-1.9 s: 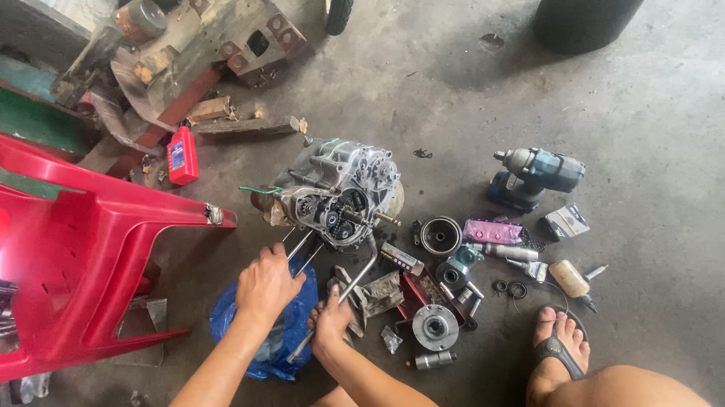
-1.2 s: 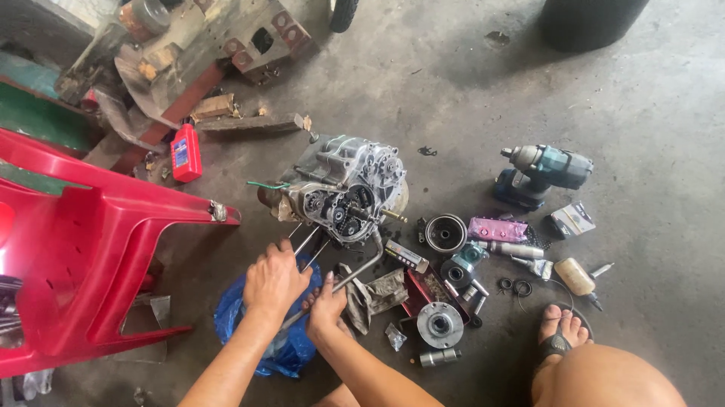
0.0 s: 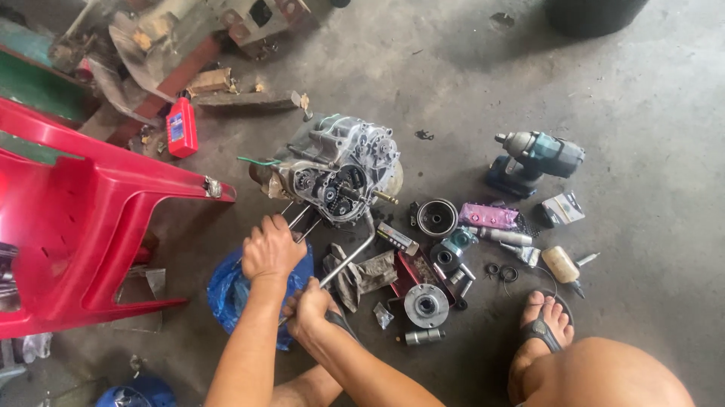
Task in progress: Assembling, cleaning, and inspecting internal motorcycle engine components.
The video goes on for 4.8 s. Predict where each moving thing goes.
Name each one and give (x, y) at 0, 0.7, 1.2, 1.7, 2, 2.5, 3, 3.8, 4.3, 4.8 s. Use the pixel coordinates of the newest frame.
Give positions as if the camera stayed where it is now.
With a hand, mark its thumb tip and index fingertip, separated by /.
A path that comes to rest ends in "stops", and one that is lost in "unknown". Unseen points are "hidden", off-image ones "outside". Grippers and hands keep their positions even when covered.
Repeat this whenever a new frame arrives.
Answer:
L-shaped metal socket wrench: (333, 275) (338, 276) (338, 277) (340, 279) (340, 279) (343, 278) (344, 279) (346, 276) (342, 278) (363, 280)
left hand: (290, 232)/(279, 230) (286, 231)/(277, 230) (286, 231)/(275, 230) (285, 231)/(274, 229) (284, 232)/(273, 231) (282, 230)/(272, 229) (282, 228)/(271, 227) (280, 229)/(270, 227) (275, 228)/(265, 227) (282, 229)/(260, 208)
right hand: (312, 279)/(306, 290) (314, 283)/(314, 294) (314, 284)/(315, 295) (315, 286)/(316, 296) (315, 289)/(319, 299) (317, 289)/(321, 299) (316, 289)/(322, 299) (318, 291)/(326, 300) (315, 290)/(324, 300) (346, 295)/(334, 300)

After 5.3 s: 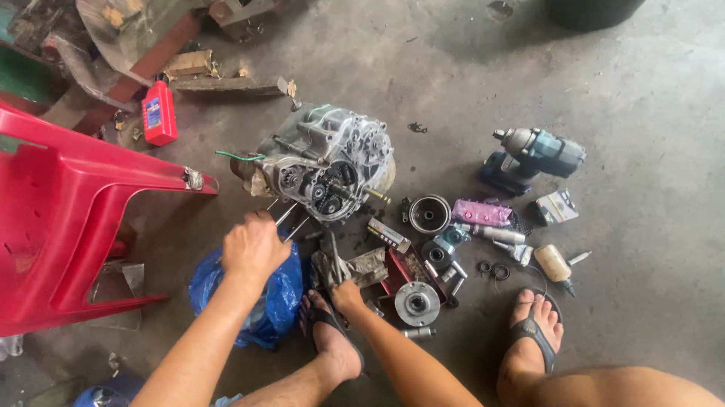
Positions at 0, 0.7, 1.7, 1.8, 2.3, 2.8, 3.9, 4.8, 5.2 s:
L-shaped metal socket wrench: (338, 271) hidden (333, 289) stops
dirty grey rag: (351, 269) (331, 263) (368, 226) (363, 228) (344, 251) (370, 220) (374, 228) (367, 225) (366, 224)
left hand: (279, 236)/(261, 223) (294, 236)/(266, 217) (293, 237)/(262, 207) (294, 238)/(264, 212) (306, 253)/(278, 237) (300, 244)/(285, 204) (296, 248)/(284, 205) (296, 244)/(284, 199) (296, 245)/(283, 199)
right hand: (334, 282)/(339, 296) (329, 276)/(336, 268) (370, 216)/(381, 207) (367, 224)/(378, 216) (371, 225)/(359, 231) (372, 186)/(373, 175) (374, 208)/(380, 189) (367, 214)/(367, 206) (370, 211)/(369, 194)

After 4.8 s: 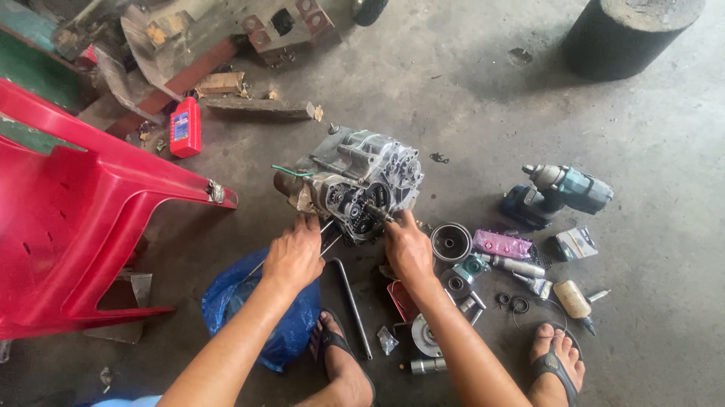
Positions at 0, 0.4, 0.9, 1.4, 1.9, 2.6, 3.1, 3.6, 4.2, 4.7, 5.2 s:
dirty grey rag: (387, 243) (384, 243) (395, 284) (388, 241) (382, 236) (391, 263) (393, 269) (393, 264) (366, 226) (360, 217) (360, 222)
right hand: (387, 233)/(387, 225) (388, 230)/(388, 214) (393, 241)/(395, 244) (388, 228)/(391, 215) (376, 235)/(383, 227) (393, 246)/(385, 237) (394, 262)/(393, 249) (404, 246)/(394, 246) (383, 211)/(381, 210) (371, 184)/(375, 183) (362, 202)/(367, 197)

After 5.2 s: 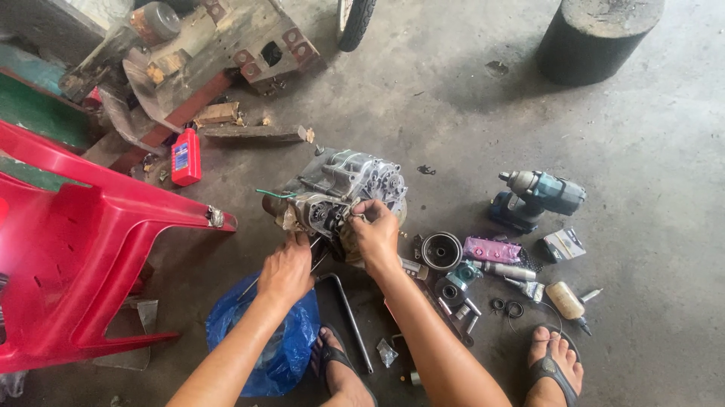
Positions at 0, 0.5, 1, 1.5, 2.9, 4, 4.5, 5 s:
dirty grey rag: (352, 237) (385, 251) (384, 246) (383, 246) (376, 248) (378, 249) (387, 250) (406, 253)
right hand: (353, 218)/(357, 213) (349, 242)/(349, 238) (356, 261)/(357, 257) (395, 240)/(395, 229) (368, 201)/(376, 196) (374, 202)/(383, 200) (381, 209)/(392, 206) (427, 219)/(422, 230)

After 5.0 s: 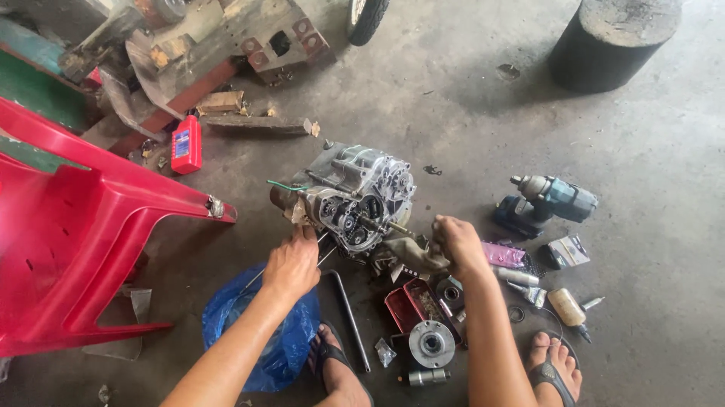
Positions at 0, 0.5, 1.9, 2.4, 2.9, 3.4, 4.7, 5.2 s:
dirty grey rag: (412, 252) (390, 250) (393, 246) (404, 242) (403, 242) (416, 245) (392, 248) (395, 248)
right hand: (436, 219)/(429, 230) (384, 218)/(391, 214) (388, 228)/(389, 223) (439, 209)/(442, 208) (416, 224)/(422, 215) (382, 251)/(386, 216) (384, 253)/(384, 246) (384, 250)/(386, 244)

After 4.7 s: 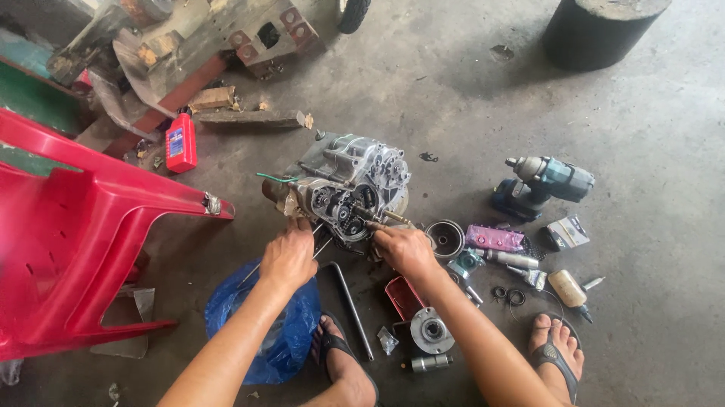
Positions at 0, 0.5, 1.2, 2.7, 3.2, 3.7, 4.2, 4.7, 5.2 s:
dirty grey rag: (387, 240) (390, 239) (404, 237) (395, 264) (395, 259) (401, 256) (382, 250) (354, 215) (361, 221)
right hand: (380, 245)/(379, 238) (379, 242)/(381, 236) (366, 230)/(369, 228) (400, 279)/(402, 271) (394, 280)/(398, 274) (399, 293)/(407, 286) (375, 257)/(367, 260) (352, 214)/(358, 208) (368, 227)/(377, 220)

